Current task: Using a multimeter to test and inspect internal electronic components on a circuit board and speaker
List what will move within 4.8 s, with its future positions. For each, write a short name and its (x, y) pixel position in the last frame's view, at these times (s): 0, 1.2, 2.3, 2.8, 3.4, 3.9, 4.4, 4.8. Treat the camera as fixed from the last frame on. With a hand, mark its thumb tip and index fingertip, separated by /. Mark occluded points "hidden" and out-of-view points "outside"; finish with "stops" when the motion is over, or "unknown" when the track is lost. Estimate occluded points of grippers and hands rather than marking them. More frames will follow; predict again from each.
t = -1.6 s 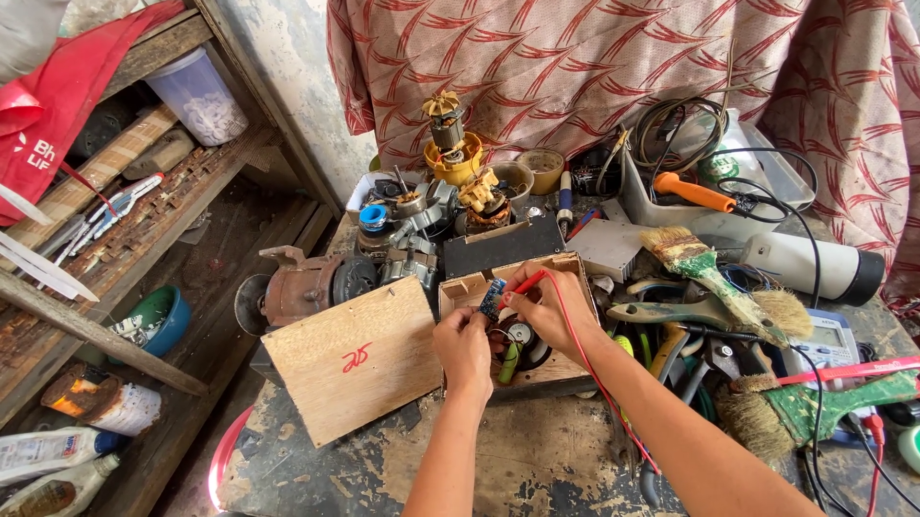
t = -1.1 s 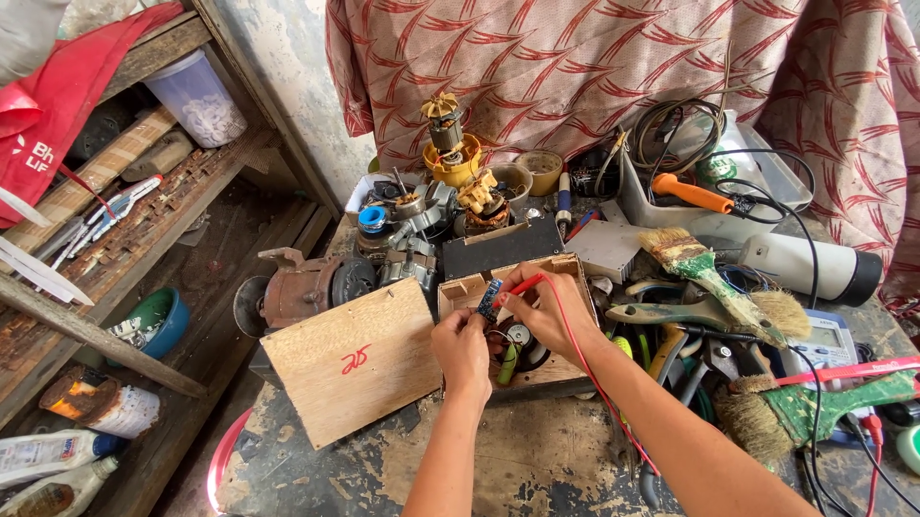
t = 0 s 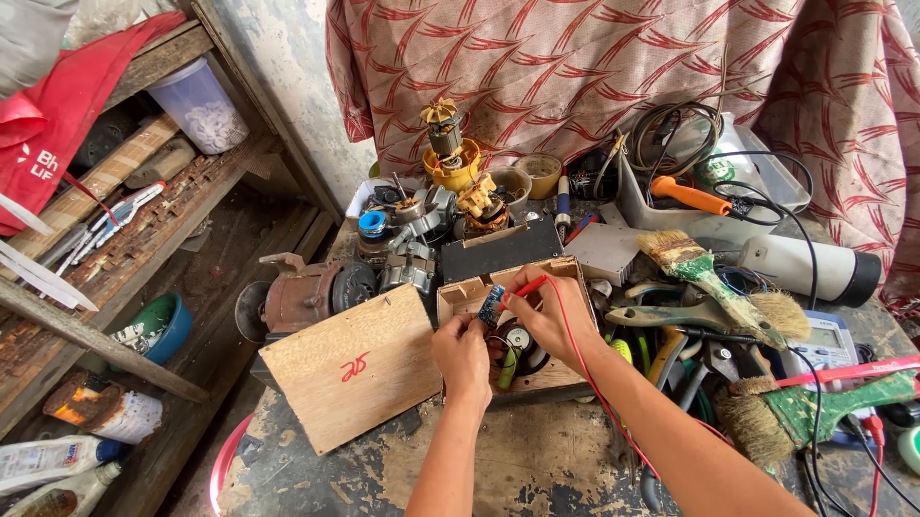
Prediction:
small blue circuit board: (490, 303) (490, 307) (490, 306) (495, 315) (494, 319) stops
left hand: (478, 327)/(490, 322) (481, 327)/(492, 322) (479, 328)/(492, 325) (476, 336)/(490, 337) (477, 338)/(485, 335) (475, 332)/(489, 331) (474, 329)/(487, 330) (480, 334)/(471, 345)
right hand: (506, 302)/(504, 299) (506, 307)/(501, 304) (505, 309)/(502, 309) (511, 315)/(509, 321) (510, 310)/(509, 313) (511, 311)/(512, 315) (511, 308)/(510, 312) (512, 315)/(514, 319)

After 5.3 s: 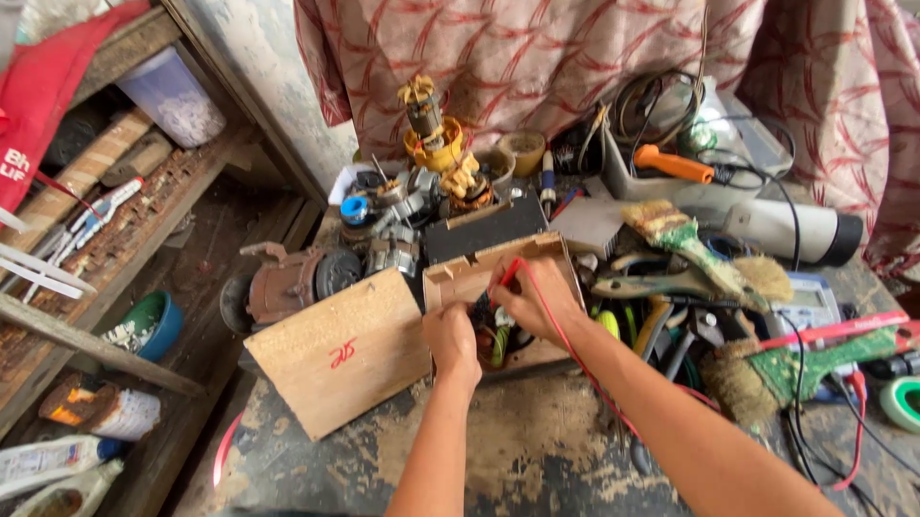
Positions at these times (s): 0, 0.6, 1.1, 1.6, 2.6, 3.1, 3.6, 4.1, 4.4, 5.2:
small blue circuit board: (480, 306) (484, 302) (482, 301) (483, 299) (486, 294) (468, 294) (465, 302) (444, 310) (459, 311) (474, 326)
red multimeter probe: (507, 274) (510, 273) (511, 271) (528, 266) (511, 338) stops
green cylindrical battery: (499, 346) (499, 346) (499, 346) (499, 346) hidden hidden (514, 290) (514, 292) (505, 296) (506, 311)
left hand: (460, 313)/(474, 321) (469, 311)/(480, 312) (467, 312)/(479, 312) (474, 313)/(485, 304) (446, 315)/(458, 319) (458, 322)/(453, 301) (465, 273)/(470, 271) (448, 290)/(447, 291) (471, 299)/(479, 292) (476, 313)/(493, 322)
right hand: (493, 291)/(495, 291) (495, 283)/(494, 284) (494, 284)/(495, 284) (517, 271)/(507, 271) (484, 342)/(522, 329) (493, 311)/(498, 303) (495, 299)/(485, 294) (510, 307)/(491, 292) (511, 303)/(492, 291) (504, 299)/(495, 290)

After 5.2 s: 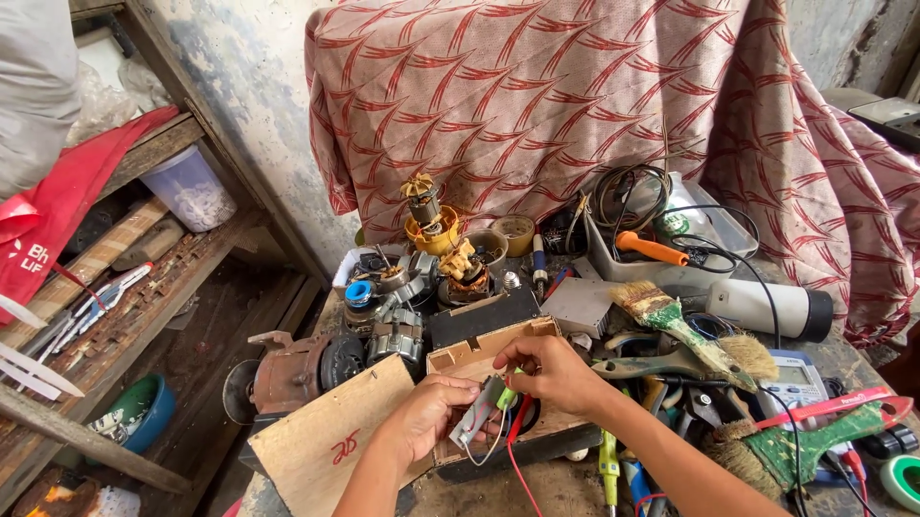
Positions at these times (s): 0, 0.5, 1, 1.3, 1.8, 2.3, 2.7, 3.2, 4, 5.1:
small blue circuit board: (479, 409) (462, 386) (466, 354) (472, 338) (468, 328) (462, 323) (467, 326) (471, 319) (472, 322) (484, 363)
red multimeter probe: (520, 416) (520, 416) (508, 419) (515, 338) (496, 297) (497, 308) (500, 320) (508, 324) (508, 321) (508, 332)
left hand: (479, 395)/(496, 404) (474, 379)/(474, 364) (470, 367)/(472, 357) (475, 352)/(471, 348) (466, 339)/(465, 325) (463, 330)/(463, 323) (470, 335)/(466, 325) (469, 327)/(467, 314) (467, 330)/(467, 316) (462, 382)/(462, 385)
right hand: (506, 381)/(497, 372) (517, 372)/(501, 372) (512, 427)/(506, 437) (500, 350)/(491, 343) (499, 310)/(487, 311) (493, 322)/(485, 324) (494, 327)/(488, 324) (493, 333)/(490, 321) (502, 332)/(496, 323) (504, 352)/(506, 354)

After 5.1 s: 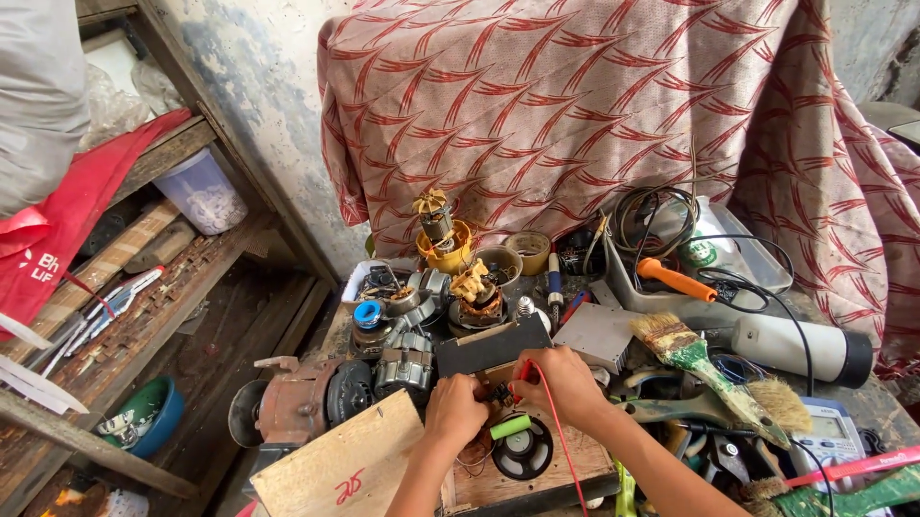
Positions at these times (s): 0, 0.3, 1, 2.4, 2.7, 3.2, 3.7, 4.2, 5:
small blue circuit board: (496, 392) (493, 400) (491, 406) hidden hidden (484, 394) (480, 355) (487, 358) (488, 361)
left hand: (472, 411)/(472, 415) (465, 422)/(479, 395) (458, 422)/(478, 393) (473, 423)/(480, 412) (459, 450)/(461, 434) (503, 417)/(485, 399) (475, 377)/(475, 373) (474, 382)/(477, 374) (481, 386)/(484, 380)
right hand: (516, 384)/(519, 387) (521, 377)/(519, 385) (506, 378)/(512, 387) (505, 382)/(508, 383) (500, 381)/(505, 383) (517, 352)/(515, 363) (502, 377)/(501, 367) (513, 374)/(505, 368) (514, 371)/(505, 366)

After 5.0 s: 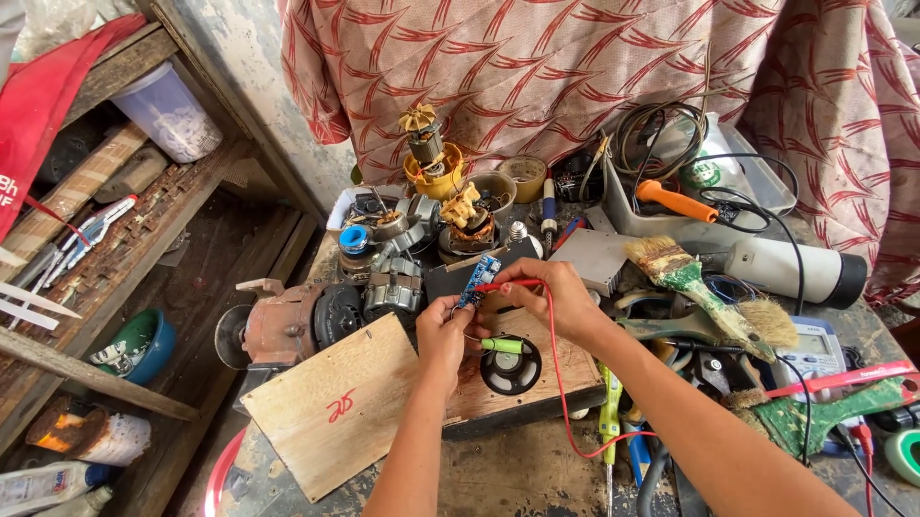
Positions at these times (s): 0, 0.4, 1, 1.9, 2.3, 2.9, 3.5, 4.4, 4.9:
right hand: (504, 289)/(494, 285) (505, 294)/(498, 291) (505, 293)/(502, 289) (506, 301)/(503, 300) (509, 296)/(505, 302) (505, 293)/(503, 298) (513, 292)/(509, 298) (497, 297)/(495, 288) (499, 309)/(503, 310)

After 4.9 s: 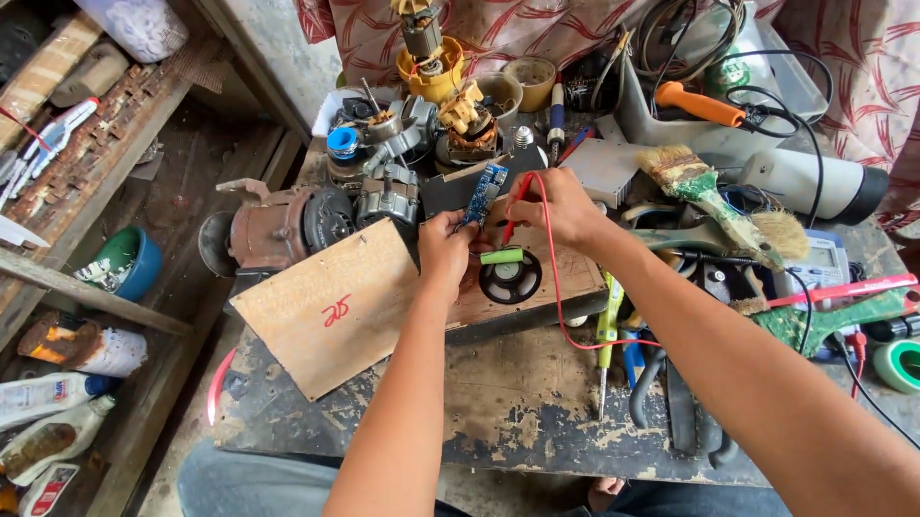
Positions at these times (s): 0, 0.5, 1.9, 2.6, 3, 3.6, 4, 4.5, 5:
small blue circuit board: (484, 195) (485, 199) (487, 201) (481, 203) (475, 212) (493, 207) (491, 227) (485, 211) (472, 207)
red multimeter probe: (516, 205) (522, 206) (523, 203) (518, 178) (514, 203) (548, 176) (536, 180) (535, 181) (519, 210)
left hand: (477, 223)/(477, 217) (478, 224)/(478, 220) (482, 231)/(481, 225) (475, 224)/(474, 220) (454, 214)/(457, 212) (473, 229)/(461, 214) (473, 236)/(465, 212) (460, 209)/(463, 234) (456, 213)/(461, 230)
right hand: (504, 214)/(508, 217) (513, 212)/(514, 216) (512, 211)/(517, 215) (507, 181)/(493, 170) (508, 208)/(496, 181) (579, 144)/(549, 160) (558, 150)/(550, 164) (523, 179)/(525, 179) (509, 217)/(507, 204)

